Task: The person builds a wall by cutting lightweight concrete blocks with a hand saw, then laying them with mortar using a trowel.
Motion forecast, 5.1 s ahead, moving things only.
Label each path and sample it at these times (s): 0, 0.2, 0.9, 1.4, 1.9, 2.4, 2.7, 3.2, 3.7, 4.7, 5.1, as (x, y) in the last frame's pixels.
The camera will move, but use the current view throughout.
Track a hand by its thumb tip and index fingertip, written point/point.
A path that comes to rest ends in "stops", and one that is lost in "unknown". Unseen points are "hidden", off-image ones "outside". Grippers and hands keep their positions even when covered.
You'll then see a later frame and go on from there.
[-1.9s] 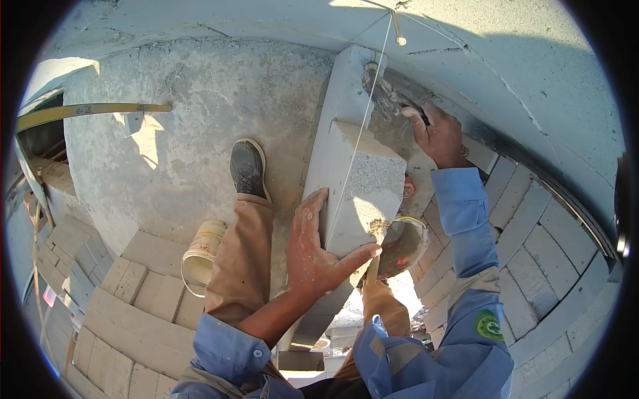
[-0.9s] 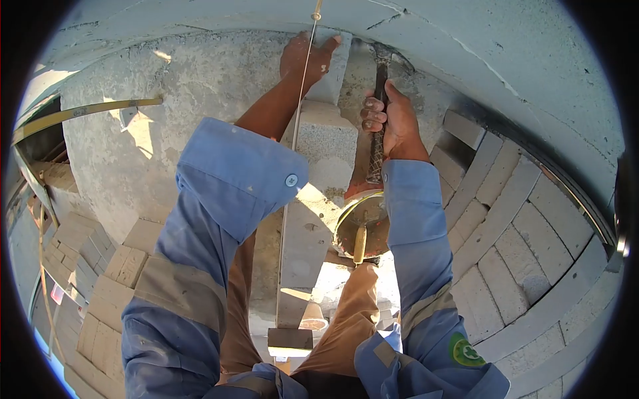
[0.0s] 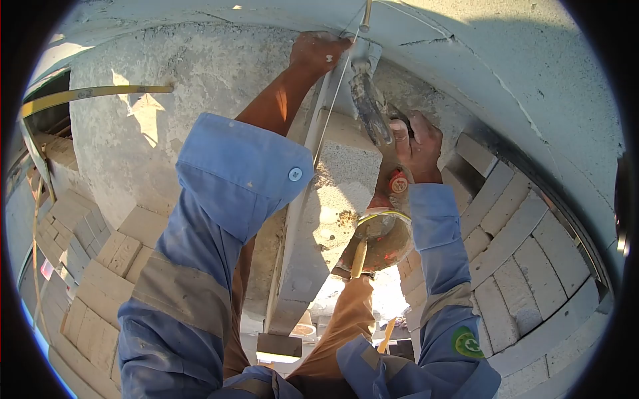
claw hammer with dark handle: (375, 112) (379, 95) (398, 120) (400, 128) (424, 149) stops
mortar trowel with wooden handle: (362, 245) (362, 245) (362, 245) (362, 245) (362, 245) (373, 230) (381, 242) (371, 232) (386, 231) (380, 117) (389, 64)
left hand: (349, 47)/(349, 46) (348, 49)/(349, 48) (354, 42)/(339, 46) (357, 48)/(327, 45) (244, 204)/(244, 200) (255, 218)/(264, 211) (265, 230)/(269, 222) (268, 237)/(270, 227) (277, 230)/(283, 227) (264, 210)/(280, 209) (259, 204)/(276, 203)
right hand: (388, 117)/(406, 125) (389, 110)/(407, 117) (416, 106)/(392, 120) (413, 112)/(394, 130) (427, 217)/(429, 214) (351, 248)/(362, 242) (367, 259)/(379, 253) (352, 248)/(357, 248) (362, 266)/(368, 262) (390, 173)/(399, 151) (419, 122)/(421, 94)

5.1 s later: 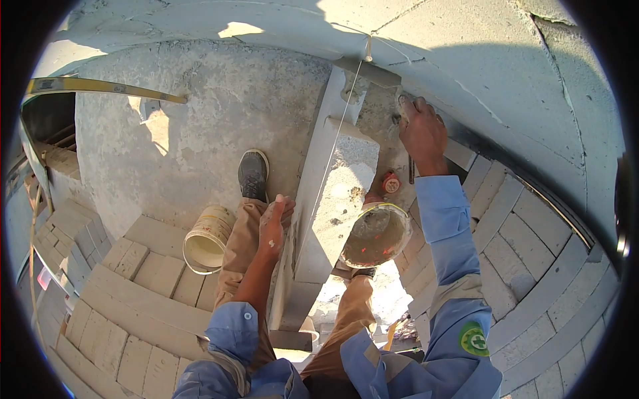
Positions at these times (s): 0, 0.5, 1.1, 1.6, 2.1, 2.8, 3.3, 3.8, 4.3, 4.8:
mortar trowel with wooden handle: (379, 80) (374, 125) (368, 129) (367, 88) (335, 67) (353, 84) (383, 84) (375, 78) (349, 85) (379, 84)
left hand: (277, 196)/(288, 199) (275, 190)/(288, 195) (272, 187)/(286, 193) (271, 184)/(286, 190) (268, 186)/(285, 191) (264, 188)/(283, 193) unknown
right hand: (405, 124)/(405, 102) (400, 169)/(401, 147) (393, 169)/(396, 149) (403, 134)/(402, 114) (375, 86)/(369, 74) (405, 118)/(399, 100) (398, 126)/(402, 105) (391, 130)/(396, 110) (385, 128)/(382, 105) (396, 136)/(403, 114)

